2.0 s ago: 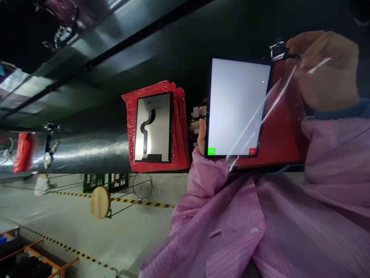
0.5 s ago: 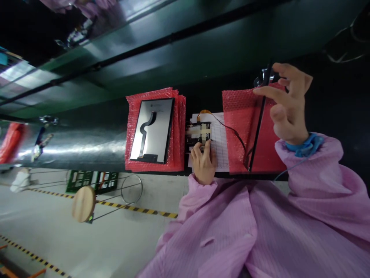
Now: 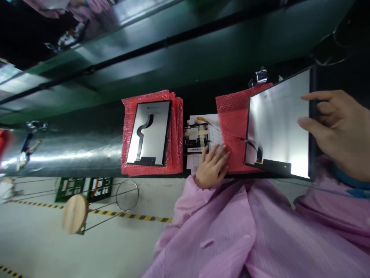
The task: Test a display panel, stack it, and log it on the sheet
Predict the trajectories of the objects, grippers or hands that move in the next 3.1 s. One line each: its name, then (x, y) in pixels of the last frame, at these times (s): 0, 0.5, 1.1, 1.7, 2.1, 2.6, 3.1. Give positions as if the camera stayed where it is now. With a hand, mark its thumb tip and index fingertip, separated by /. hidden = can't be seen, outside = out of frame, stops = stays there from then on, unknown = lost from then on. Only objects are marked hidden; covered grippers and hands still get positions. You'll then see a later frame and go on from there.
display panel with silver back and black flex cable: (279, 126) (251, 131) (248, 129) stops
left hand: (227, 166)/(230, 153) (222, 162)/(226, 154) (217, 119)/(217, 118) (211, 135)/(212, 134) (213, 132)/(212, 136) (214, 132)/(214, 137) (212, 127)/(211, 132)
right hand: (297, 114)/(300, 98) (268, 123)/(271, 105) (226, 125)/(226, 126) (217, 134)/(219, 136) (220, 135)/(219, 136) (219, 135)/(217, 136) (218, 131)/(219, 135)

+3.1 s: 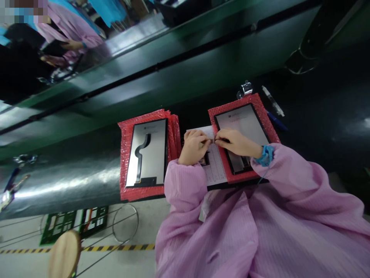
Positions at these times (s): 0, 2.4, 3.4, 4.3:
display panel with silver back and black flex cable: (243, 135) (146, 155) (118, 97) (137, 75)
red bubble wrap sleeve: (243, 137) (148, 157) (119, 99) (136, 79)
stack of panels in red bubble wrap: (149, 154) (150, 159) (122, 102) (141, 87)
left hand: (209, 139)/(209, 143) (128, 158)/(138, 160) (116, 109)/(129, 102) (153, 89)/(153, 102)

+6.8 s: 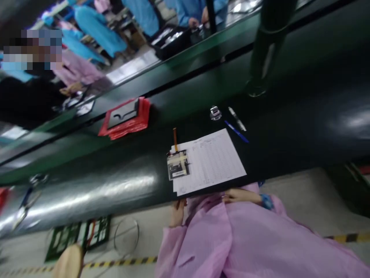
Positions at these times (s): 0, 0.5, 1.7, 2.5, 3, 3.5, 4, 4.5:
white pen: (237, 119) (237, 119) (237, 119) (267, 166) (248, 168) (213, 167) (223, 177) (222, 181)
left hand: (184, 194)/(186, 200) (183, 186)/(169, 183) (255, 203)/(251, 201) (230, 191)/(241, 187) (207, 188)/(209, 184) (213, 191)/(210, 180) (222, 193)/(218, 184) (225, 195)/(221, 186)
right hand: (223, 194)/(231, 201) (231, 160)/(237, 178) (254, 122)/(266, 109) (266, 154)/(272, 160) (252, 145)/(250, 154) (208, 164)/(210, 166) (208, 172)/(211, 173) (208, 173)/(213, 181)

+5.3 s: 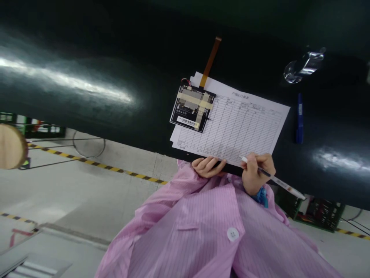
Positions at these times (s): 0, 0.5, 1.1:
white pen: (272, 178) (308, 155) (316, 135)
left hand: (225, 175)/(221, 163) (224, 170)/(222, 160) (214, 174)/(218, 162)
right hand: (250, 155)/(250, 164) (299, 142)/(300, 132) (322, 127)/(325, 118)

